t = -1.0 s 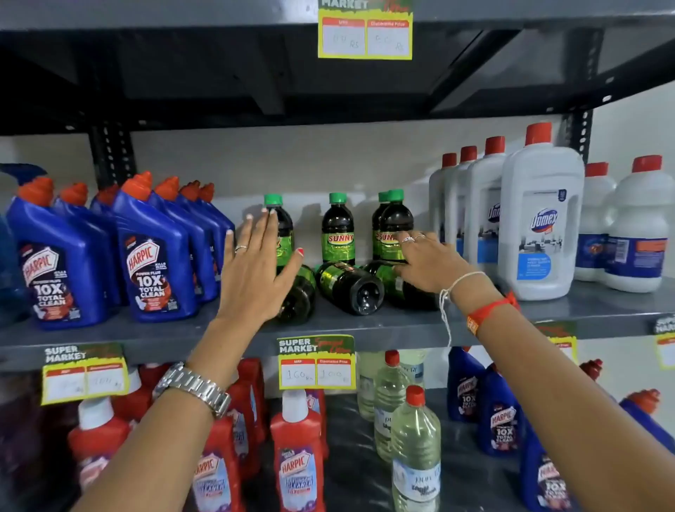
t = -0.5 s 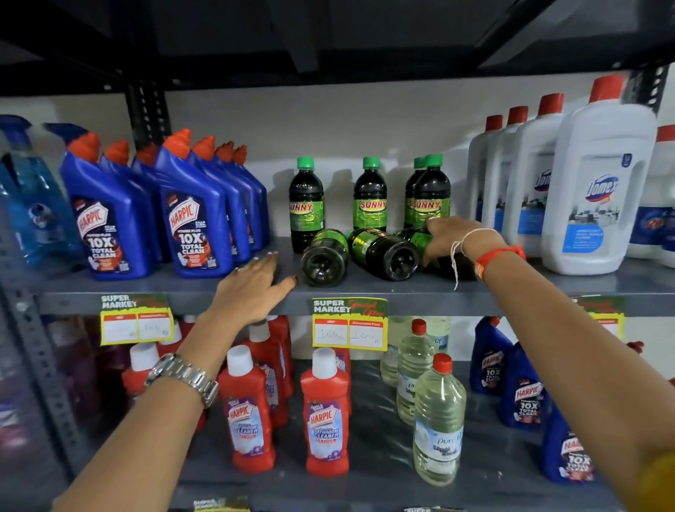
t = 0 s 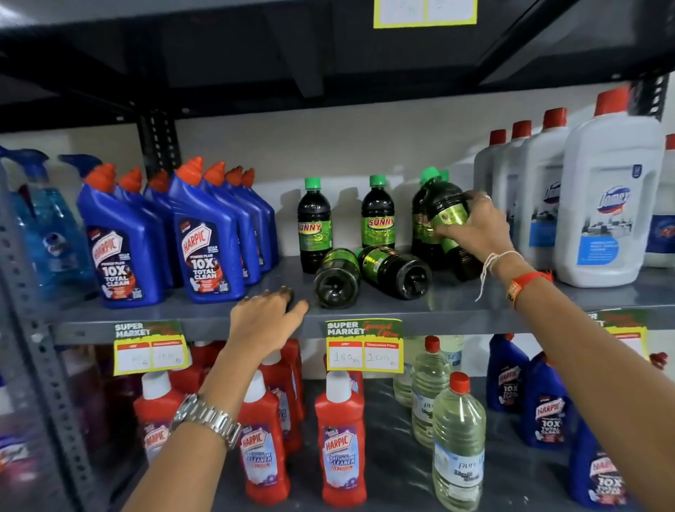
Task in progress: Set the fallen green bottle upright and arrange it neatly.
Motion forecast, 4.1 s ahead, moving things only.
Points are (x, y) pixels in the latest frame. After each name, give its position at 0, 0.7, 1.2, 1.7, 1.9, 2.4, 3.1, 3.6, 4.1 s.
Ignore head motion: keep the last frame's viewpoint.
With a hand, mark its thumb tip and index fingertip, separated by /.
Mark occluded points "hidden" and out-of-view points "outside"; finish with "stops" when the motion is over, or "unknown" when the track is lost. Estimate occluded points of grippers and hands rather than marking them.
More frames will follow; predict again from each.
dark Sunny bottle with green cap: (393, 271) (393, 271) (393, 271) (393, 271) (393, 271) (390, 275) (386, 229) (386, 236) (388, 237)
left hand: (303, 299)/(292, 295) (301, 295)/(293, 291) (301, 295)/(295, 286) (302, 296)/(294, 287) (302, 296)/(295, 287) (303, 305)/(291, 304) stops
right hand: (432, 231)/(462, 201) (428, 248)/(479, 217) (419, 254)/(480, 230) (435, 246)/(481, 223) (417, 205)/(461, 163) (365, 275)/(381, 256) (366, 230)/(398, 211) (358, 257)/(414, 216) (372, 260)/(399, 228)

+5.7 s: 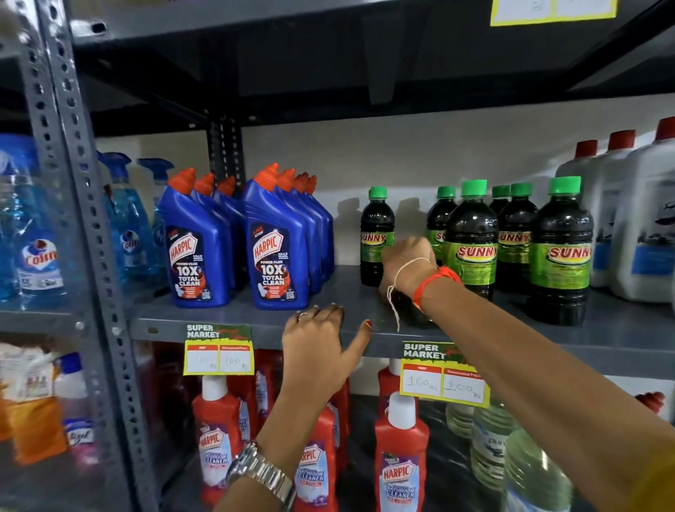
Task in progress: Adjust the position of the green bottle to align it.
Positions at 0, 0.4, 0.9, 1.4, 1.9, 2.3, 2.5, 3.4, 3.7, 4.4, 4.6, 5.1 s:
dark Sunny bottle with green cap: (406, 290) (391, 226) (383, 253) stops
left hand: (366, 324)/(341, 326) (367, 324)/(343, 321) (366, 324)/(343, 321) (366, 323)/(344, 318) (367, 323)/(344, 316) (367, 322)/(344, 315) (367, 322)/(343, 316) (397, 305)/(373, 277) (393, 305)/(372, 277) (388, 320)/(340, 290) (385, 321)/(342, 305) (385, 326)/(340, 315)
right hand: (396, 277)/(404, 267) (368, 221)/(398, 177) (357, 264)/(401, 217) (371, 269)/(396, 238) (373, 288)/(396, 242) (369, 294)/(396, 255) (361, 294)/(392, 260) (459, 304)/(489, 276) (453, 302)/(484, 278) (534, 294)/(599, 267) (524, 313)/(590, 277) (530, 308)/(582, 282)

